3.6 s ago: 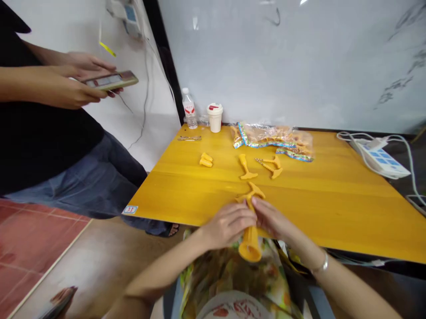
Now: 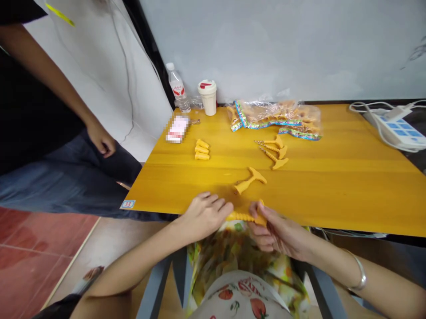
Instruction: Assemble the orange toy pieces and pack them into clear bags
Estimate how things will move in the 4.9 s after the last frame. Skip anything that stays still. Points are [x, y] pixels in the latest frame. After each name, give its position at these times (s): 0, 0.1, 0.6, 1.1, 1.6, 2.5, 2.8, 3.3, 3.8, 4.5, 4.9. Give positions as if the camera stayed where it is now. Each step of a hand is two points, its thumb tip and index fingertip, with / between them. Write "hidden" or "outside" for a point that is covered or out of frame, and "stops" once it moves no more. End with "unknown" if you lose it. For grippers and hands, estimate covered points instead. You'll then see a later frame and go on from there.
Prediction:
orange T-handle corkscrew: [253, 218] [255, 246] [279, 167] [278, 160] stops
orange T-handle corkscrew: [255, 176] [255, 176] [255, 176] [255, 176] [255, 175] [257, 270] [264, 283] [273, 180] [273, 168] stops
orange tapered sleeve: [228, 216] [220, 237] [202, 165] stops
orange tapered sleeve: [242, 187] [242, 187] [242, 187] [242, 187] [241, 185] [227, 257] [226, 272] [203, 173] [200, 171] stops
left hand: [230, 214]/[224, 214] [220, 236]/[210, 229] [204, 170]/[203, 164] [205, 167]/[202, 156] [247, 196]/[248, 181] [233, 277]/[233, 273] [220, 293]/[210, 297] [206, 178]/[211, 172] [205, 174]/[206, 159] [207, 180]/[192, 156] [201, 174]/[189, 155]
right hand: [257, 207]/[257, 223] [277, 268]/[272, 262] [267, 173]/[272, 170] [268, 166]/[270, 160] [270, 171]/[268, 162] [257, 296]/[263, 284] [283, 304]/[282, 302] [269, 193]/[272, 188] [270, 180]/[268, 175] [274, 178]/[271, 171] [277, 177]/[275, 167]

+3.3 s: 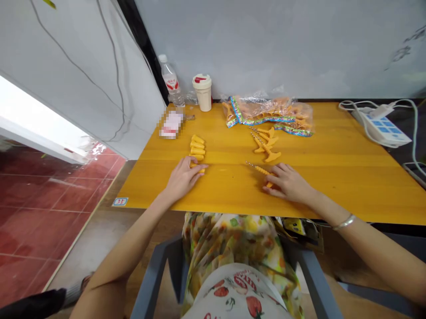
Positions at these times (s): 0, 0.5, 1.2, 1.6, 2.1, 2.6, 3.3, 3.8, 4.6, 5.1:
orange T-handle corkscrew: [268, 175] [267, 163] [268, 164] [268, 165] [266, 168] [264, 162] [262, 173] [252, 175] [247, 180] [248, 182]
orange tapered sleeve: [198, 169] [195, 167] [194, 169] [193, 167] [194, 170] [194, 166] [214, 172] [230, 172] [229, 181] [231, 182]
left hand: [202, 173]/[206, 167] [201, 170]/[201, 155] [203, 176]/[187, 152] [197, 170]/[183, 151] [203, 181]/[191, 160] [199, 180]/[193, 163] [214, 176]/[218, 170] [228, 176]/[234, 170] [239, 185]/[237, 178] [240, 186]/[237, 177]
right hand: [264, 187]/[266, 183] [264, 175]/[263, 170] [268, 173]/[266, 166] [271, 172]/[270, 162] [267, 178]/[265, 169] [264, 175]/[262, 165] [262, 176]/[257, 170] [253, 179]/[247, 171] [250, 182]/[245, 168] [250, 181]/[246, 168]

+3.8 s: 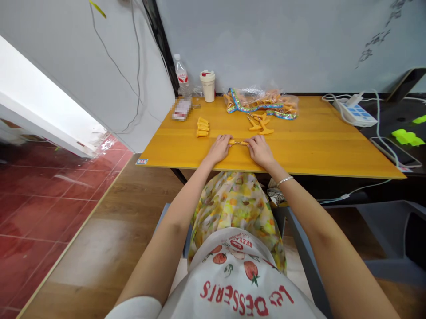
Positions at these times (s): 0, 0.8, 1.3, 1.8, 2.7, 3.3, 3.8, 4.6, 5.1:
left hand: [229, 145]/[233, 141] [238, 148]/[236, 145] [238, 149]/[236, 145] [236, 143]/[235, 140] [237, 146]/[236, 142] [238, 146]/[236, 142] [236, 145]/[235, 141] [233, 141]/[231, 139] [239, 149]/[236, 145]
right hand: [249, 145]/[244, 141] [246, 145]/[242, 137] [246, 142]/[243, 136] [250, 139]/[247, 133] [244, 142]/[247, 149] [249, 140]/[246, 134] [246, 141]/[246, 152] [251, 137]/[249, 148] [248, 139]/[250, 149]

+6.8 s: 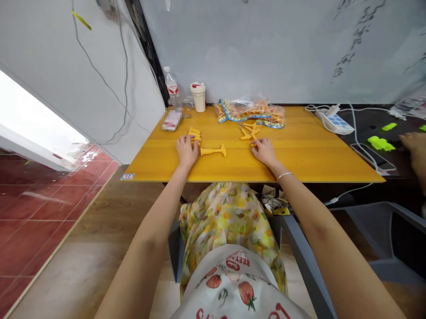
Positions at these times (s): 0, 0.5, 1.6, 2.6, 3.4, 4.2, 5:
orange T-handle corkscrew: [256, 140] [254, 143] [242, 149] [241, 157] [241, 155] [237, 151] [229, 152]
orange tapered sleeve: [195, 144] [193, 144] [225, 152] [226, 157] [226, 159] [223, 156] [216, 155]
left hand: [198, 143]/[196, 138] [198, 145]/[196, 140] [229, 154]/[230, 150] [231, 158]/[229, 155] [233, 160]/[230, 157] [228, 156]/[226, 153] [224, 155]/[220, 153]
right hand: [253, 148]/[251, 145] [252, 146]/[252, 145] [247, 147]/[245, 140] [245, 154]/[237, 153] [240, 154]/[241, 157] [245, 153]/[243, 141] [255, 143]/[254, 133]

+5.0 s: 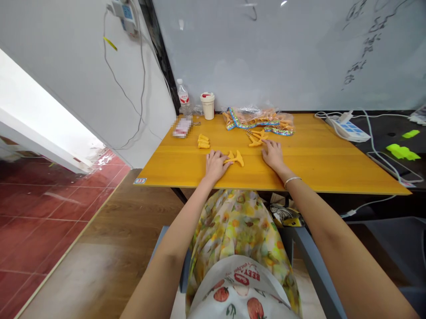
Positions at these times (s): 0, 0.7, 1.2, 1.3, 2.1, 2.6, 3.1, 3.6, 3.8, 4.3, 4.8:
orange T-handle corkscrew: [256, 142] [256, 144] [259, 134] [260, 132] [253, 129] [248, 131] [246, 132] [242, 135] [242, 137] [241, 139] [240, 141]
orange tapered sleeve: [204, 145] [205, 145] [210, 144] [212, 140] [228, 139] [229, 140] stops
left hand: [232, 162]/[228, 160] [203, 146]/[205, 141] [212, 147]/[211, 144] [214, 143]/[213, 140] [233, 140]/[230, 140] [235, 143]/[234, 140] [235, 145]/[234, 140] [239, 147]/[237, 145] [238, 145]/[237, 144] [235, 143]/[234, 143] [235, 143]/[233, 142]
right hand: [263, 150]/[262, 141] [250, 147]/[249, 145] unknown

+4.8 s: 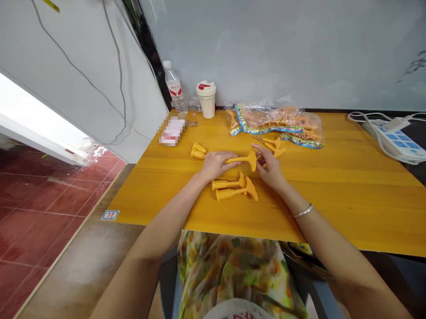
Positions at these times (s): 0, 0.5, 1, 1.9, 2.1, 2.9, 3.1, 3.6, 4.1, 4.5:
orange T-handle corkscrew: [248, 159] [247, 158] [241, 155] [240, 169] stops
orange tapered sleeve: [230, 160] [230, 161] [225, 158] [222, 170] stops
orange tapered sleeve: [198, 154] [198, 154] [198, 154] [200, 155] [201, 155] [203, 157] [203, 157] [203, 157] [203, 157] [205, 159]
orange tapered sleeve: [200, 148] [200, 148] [200, 148] [197, 145] [199, 147] [208, 148] stops
left hand: [240, 162]/[238, 158] [240, 163]/[237, 159] [235, 159]/[231, 156] [203, 142]/[202, 141] [205, 146]/[202, 139] [193, 136]/[181, 127] [195, 134]/[193, 134] [194, 135]/[194, 133] [179, 132]/[172, 128] [212, 149]/[211, 141]
right hand: [251, 160]/[249, 149] [247, 161]/[249, 174] [262, 149]/[255, 167] [276, 150]/[274, 148] [275, 151]/[274, 148] [270, 155]/[273, 149] [269, 157]/[272, 151] [270, 149]/[270, 150] [290, 139]/[280, 145] [293, 137]/[284, 145]

